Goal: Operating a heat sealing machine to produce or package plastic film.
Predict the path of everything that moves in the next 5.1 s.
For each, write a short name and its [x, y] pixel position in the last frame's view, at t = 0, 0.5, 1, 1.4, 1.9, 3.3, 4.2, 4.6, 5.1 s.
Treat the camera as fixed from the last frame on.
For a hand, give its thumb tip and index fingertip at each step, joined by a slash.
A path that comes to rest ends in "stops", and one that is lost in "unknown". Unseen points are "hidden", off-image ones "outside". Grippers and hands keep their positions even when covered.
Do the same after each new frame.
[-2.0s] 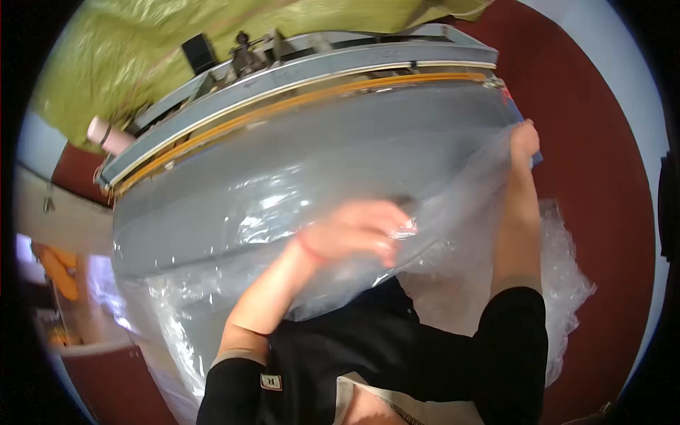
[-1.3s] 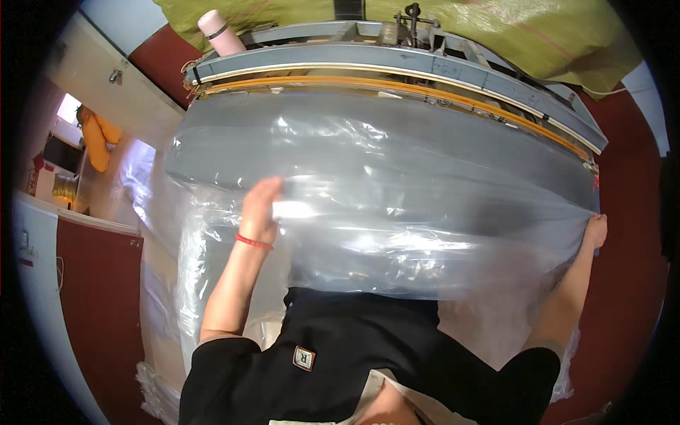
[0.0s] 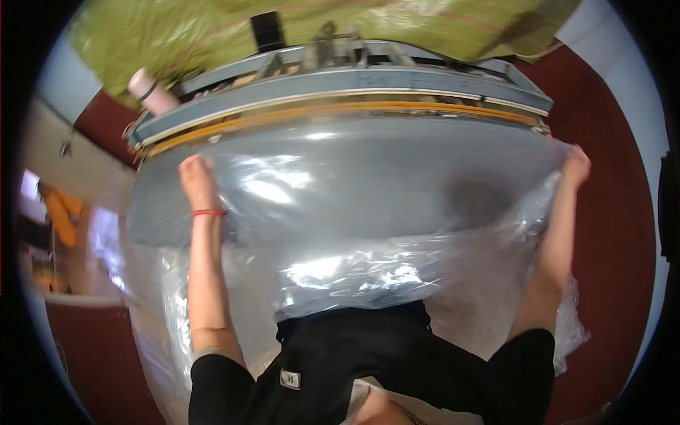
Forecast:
clear plastic film sheet: [367, 218] [359, 197] [357, 198] [375, 221] [315, 264] [271, 223] [442, 243] [428, 237] [368, 245]
left hand: [199, 154]/[203, 155] [185, 135]/[185, 142] [184, 139]/[189, 153] [247, 149]/[252, 153] [275, 190]/[272, 188] [95, 189]/[85, 190] [441, 180]/[444, 180] [535, 220]/[531, 219] [298, 294]/[296, 291]
right hand: [573, 151]/[571, 145] [521, 116]/[522, 122] [531, 123]/[532, 123] [586, 177]/[593, 177] [307, 196]/[302, 190] [556, 159]/[556, 159] [563, 168]/[561, 174] [562, 167]/[559, 172] [564, 171]/[563, 168]

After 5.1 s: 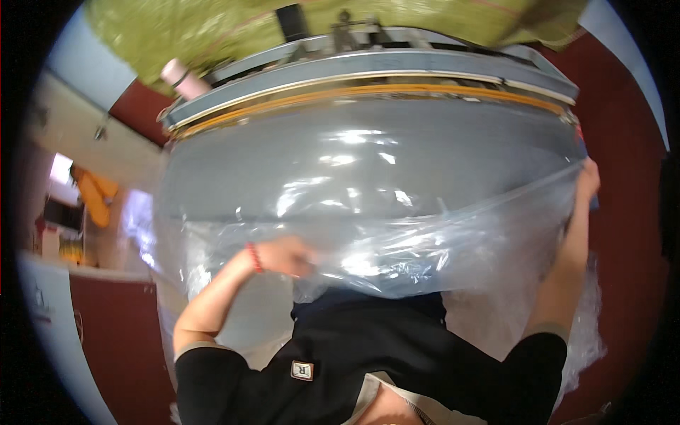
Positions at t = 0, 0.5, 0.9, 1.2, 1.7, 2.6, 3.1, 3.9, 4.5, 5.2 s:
clear plastic film sheet: [382, 228] [337, 193] [339, 199] [341, 199] [357, 197] [377, 172] [346, 180] [376, 210] [353, 220] [356, 199]
left hand: [309, 272]/[308, 269] [212, 196]/[208, 177] [241, 170]/[237, 150] [244, 148]/[240, 146] [241, 133]/[237, 134] [199, 128]/[203, 135] [180, 145]/[178, 144] [215, 202]/[209, 186] [244, 225]/[239, 210] [242, 140]/[238, 139]
right hand: [588, 160]/[586, 158] [588, 158]/[588, 161] [588, 161]/[588, 162] [606, 171]/[601, 170] [619, 184]/[614, 182] [560, 108]/[559, 111] [408, 65]/[413, 59] [560, 164]/[564, 169] stops

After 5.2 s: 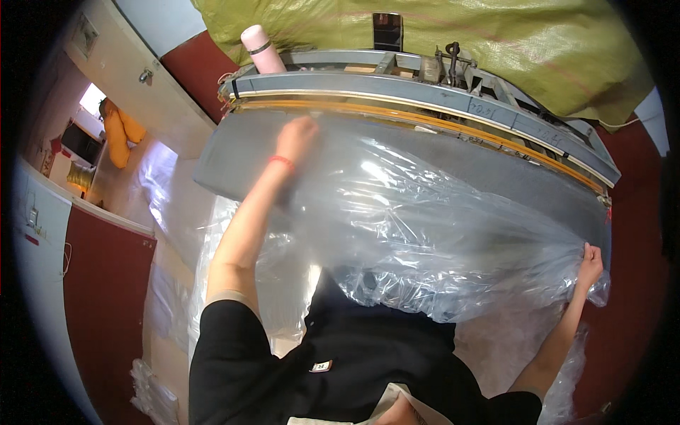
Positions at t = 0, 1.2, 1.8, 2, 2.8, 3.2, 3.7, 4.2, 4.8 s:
clear plastic film sheet: [414, 223] [423, 217] [422, 222] [412, 245] [412, 240] [356, 230] [361, 215] [384, 225] [371, 227]
left hand: [316, 130]/[312, 128] [286, 101]/[286, 106] [299, 125]/[304, 130] [345, 143]/[341, 144] [312, 274]/[316, 268] [191, 184]/[190, 185] [263, 150]/[248, 137] [237, 137]/[221, 126] [207, 146]/[207, 142]
right hand: [590, 244]/[590, 250] [583, 175]/[583, 179] [577, 249]/[580, 266] [551, 320]/[554, 325] [503, 113]/[500, 108] [584, 189]/[582, 185] [602, 226]/[601, 228] [604, 236]/[605, 244] [602, 233]/[604, 239]

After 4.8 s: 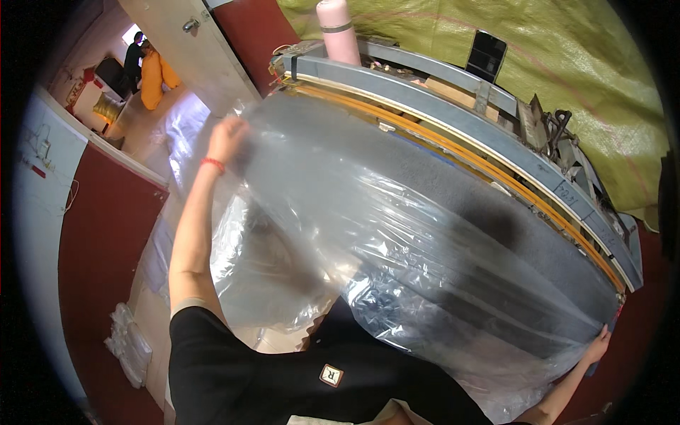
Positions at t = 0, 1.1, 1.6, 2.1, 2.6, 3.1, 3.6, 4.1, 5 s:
clear plastic film sheet: [404, 260] [406, 242] [364, 230] stops
clear plastic film sheet: hidden hidden [221, 247] [229, 250] [246, 240] [214, 254] [211, 272] [208, 268] [168, 277]
left hand: [244, 127]/[245, 121] [241, 136]/[242, 129] [217, 260]/[220, 256] [221, 262]/[223, 258] [241, 223]/[243, 218] [178, 252]/[179, 251] [222, 311]/[222, 311] [261, 277]/[238, 247] [150, 248]/[151, 247]
right hand: [607, 325]/[605, 330] [634, 268]/[631, 269] unknown

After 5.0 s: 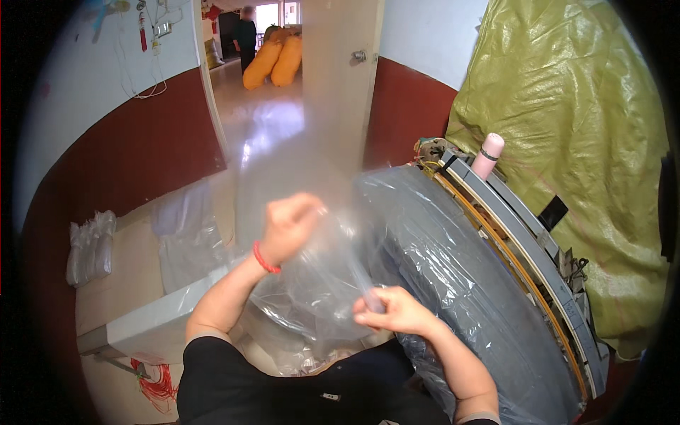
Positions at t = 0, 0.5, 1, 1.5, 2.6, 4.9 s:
clear plastic film sheet: [313, 244] [382, 213] [345, 259] [388, 289] [476, 367] [408, 308]
left hand: [317, 210]/[318, 210] [153, 184]/[150, 169] [192, 304]/[194, 298] [524, 330]/[535, 309] [496, 331]/[493, 329] [419, 230]/[414, 211]
right hand: [361, 320]/[361, 305] [595, 192]/[593, 181] [539, 274]/[539, 256] [541, 337]/[547, 323] [559, 365]/[556, 365] unknown

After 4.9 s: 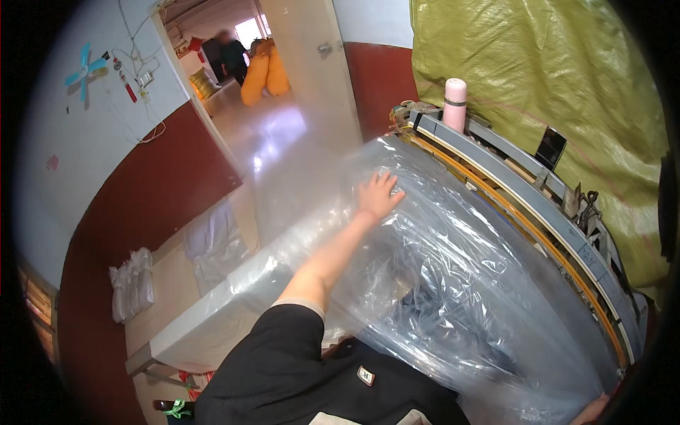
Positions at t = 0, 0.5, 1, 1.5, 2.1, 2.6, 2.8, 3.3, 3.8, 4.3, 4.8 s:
clear plastic film sheet: [409, 276] [443, 294] [448, 301] [448, 314] [476, 325] [498, 315] [502, 309] [503, 306] [469, 285] [457, 306] [461, 308]
left hand: [402, 194]/[394, 177] [392, 193]/[385, 174] [402, 201]/[407, 188] [427, 220]/[431, 209] [435, 185]/[433, 184] [430, 148]/[428, 156] [434, 147]/[430, 154] [425, 145]/[427, 150] [405, 150]/[404, 148] [411, 222]/[413, 202] [422, 196]/[428, 185]

